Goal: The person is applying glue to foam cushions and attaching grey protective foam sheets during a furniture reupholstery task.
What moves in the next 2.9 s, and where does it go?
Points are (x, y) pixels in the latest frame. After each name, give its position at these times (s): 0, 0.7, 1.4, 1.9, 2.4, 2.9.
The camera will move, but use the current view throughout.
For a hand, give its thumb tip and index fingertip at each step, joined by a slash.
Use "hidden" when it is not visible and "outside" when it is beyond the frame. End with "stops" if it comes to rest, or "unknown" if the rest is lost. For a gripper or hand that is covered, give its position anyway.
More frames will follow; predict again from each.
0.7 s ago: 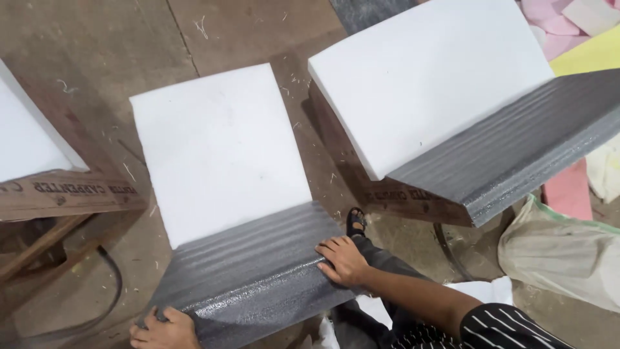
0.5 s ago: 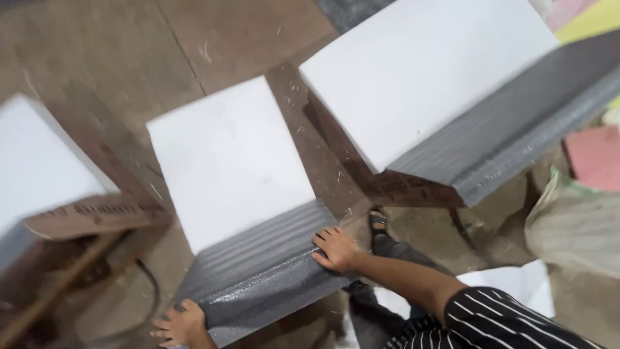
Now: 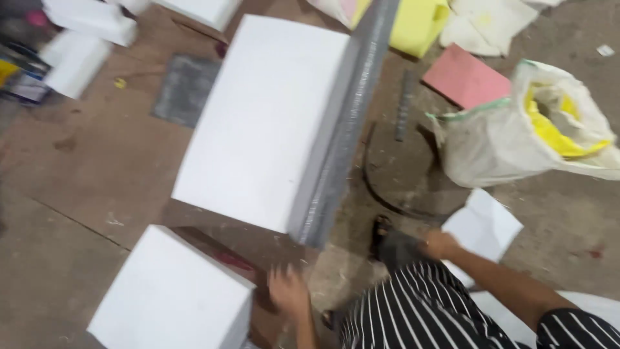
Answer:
small grey ribbed foam sheet: (186, 90) (186, 90) (186, 90) (186, 90) (186, 90) (224, 86)
left hand: (290, 267)/(279, 265) (366, 53)/(349, 58) outside/(375, 4) (297, 4)/(301, 12) (256, 79)/(261, 86) (232, 71)/(234, 70)
right hand: (420, 249)/(420, 236) (497, 160)/(501, 162) outside outside outside outside

